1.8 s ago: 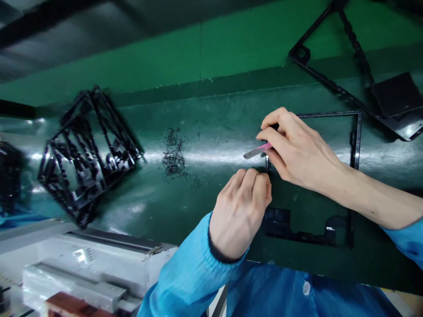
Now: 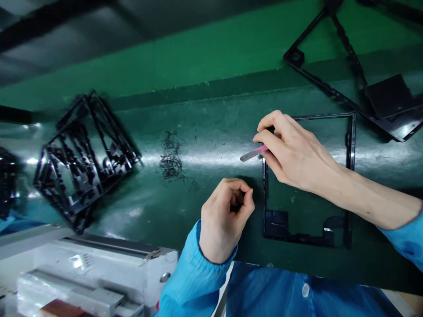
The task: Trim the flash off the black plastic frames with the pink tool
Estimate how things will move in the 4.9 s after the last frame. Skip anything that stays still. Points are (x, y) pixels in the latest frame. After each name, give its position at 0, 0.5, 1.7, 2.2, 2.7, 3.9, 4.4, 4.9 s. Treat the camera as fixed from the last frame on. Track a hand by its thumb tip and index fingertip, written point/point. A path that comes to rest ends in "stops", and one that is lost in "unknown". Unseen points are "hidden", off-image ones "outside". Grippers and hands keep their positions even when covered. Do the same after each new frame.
pink-handled metal trimming tool: (260, 151) (259, 151) (335, 188) (313, 189) (310, 188) stops
left hand: (247, 190)/(249, 194) (191, 174)/(201, 167) (259, 176)/(275, 156) (257, 174)/(274, 156) (258, 173)/(273, 157) (258, 173)/(277, 155) stops
right hand: (268, 143)/(257, 148) (267, 143)/(257, 147) (277, 169)/(277, 187) (275, 183)/(268, 187) (275, 181)/(268, 189) (281, 180)/(267, 193) stops

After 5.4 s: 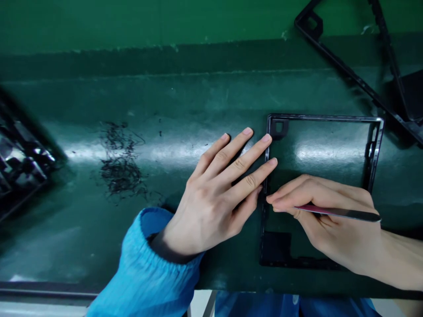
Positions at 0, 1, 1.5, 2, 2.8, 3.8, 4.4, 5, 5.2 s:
pink-handled metal trimming tool: (325, 210) (306, 195) (371, 214) stops
white wiping cloth: hidden hidden outside outside hidden hidden (273, 233) (255, 230) (255, 230)
left hand: (255, 183)/(281, 163) (257, 184)/(280, 164) (262, 183)/(282, 169) (264, 183)/(282, 166) (263, 183)/(281, 165) (275, 203)/(267, 205) (267, 189)/(273, 146) stops
right hand: (287, 198)/(274, 219) (282, 219)/(282, 221) outside unknown

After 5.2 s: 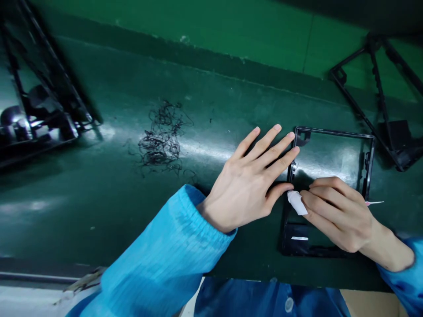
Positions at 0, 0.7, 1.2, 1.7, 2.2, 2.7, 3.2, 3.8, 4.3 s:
white wiping cloth: (297, 203) (298, 206) (299, 203) (297, 209) (295, 211) (294, 217) (326, 211) (299, 224) (294, 224)
left hand: (290, 182)/(300, 150) (289, 182)/(302, 151) (290, 184)/(305, 153) (290, 183)/(311, 154) (289, 184)/(307, 159) (291, 184)/(307, 162) (294, 186)/(316, 164) (293, 185)/(309, 165) (293, 184)/(306, 163)
right hand: (302, 202)/(293, 204) (302, 204)/(293, 210) (304, 203)/(295, 209) (303, 207)/(294, 213) (302, 210)/(293, 215) (301, 217)/(290, 218) (316, 213)/(320, 227) (303, 221)/(301, 236) (305, 229)/(293, 229)

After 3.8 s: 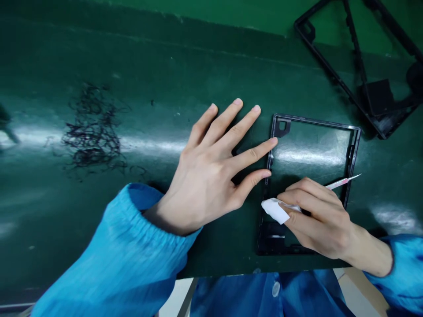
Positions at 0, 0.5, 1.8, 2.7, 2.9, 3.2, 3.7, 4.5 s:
white wiping cloth: (276, 210) (271, 210) (269, 206) (264, 221) (268, 206) (266, 207) (267, 206) (266, 213)
left hand: (267, 169)/(282, 143) (267, 168)/(279, 142) (274, 177)/(289, 146) stops
right hand: (280, 207)/(279, 223) (280, 216)/(272, 217) (276, 222)/(271, 219) (272, 227)/(268, 220) (271, 229)/(267, 222) (272, 226)/(268, 221) stops

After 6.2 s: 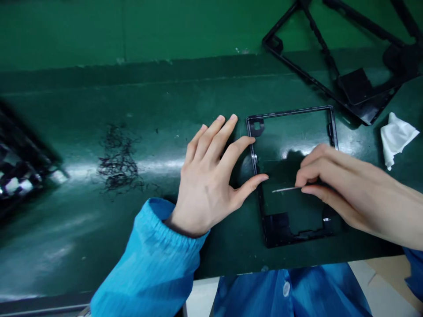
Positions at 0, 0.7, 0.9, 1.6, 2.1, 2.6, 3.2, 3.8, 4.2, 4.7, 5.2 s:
pink-handled metal trimming tool: (301, 187) (302, 184) (299, 187) (295, 187) (293, 194) (286, 215) (288, 210) (284, 227) (285, 229) (293, 225) (321, 217)
left hand: (267, 175)/(258, 141) (263, 173)/(260, 139) (263, 174)/(258, 140) (262, 172)/(262, 138) (264, 174)/(258, 139) (263, 174)/(258, 139) (264, 173)/(257, 139) (263, 172)/(260, 141) (261, 173)/(261, 138) (260, 173)/(259, 141) (261, 169)/(259, 140)
right hand: (305, 186)/(301, 188) (279, 195)/(280, 199) (276, 195)/(273, 198) (273, 195)/(273, 196) (271, 202)/(273, 207) (268, 227)/(272, 234) (268, 223)/(273, 230) (269, 238)/(273, 247) (272, 240)/(276, 251) (285, 236)/(287, 250) (313, 229)/(323, 241)

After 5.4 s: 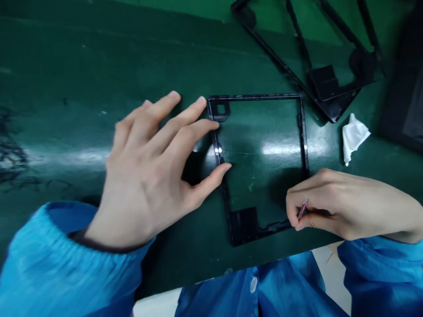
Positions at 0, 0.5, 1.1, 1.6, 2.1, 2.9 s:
pink-handled metal trimming tool: (301, 211) (317, 202) (303, 204) (301, 199) (292, 163) (229, 174)
black plastic frame: (262, 166) (262, 166) (262, 166) (258, 165) (263, 128) (264, 164)
left hand: (224, 162)/(228, 128) (233, 169)/(222, 124) (227, 170)/(222, 122) (228, 163)/(218, 119) (193, 153)/(204, 136) (194, 136)/(208, 135)
right hand: (295, 218)/(305, 234) (311, 209)/(325, 222) (304, 218)/(314, 226) (297, 214)/(306, 222) (270, 188)/(277, 181) (208, 189)/(208, 190)

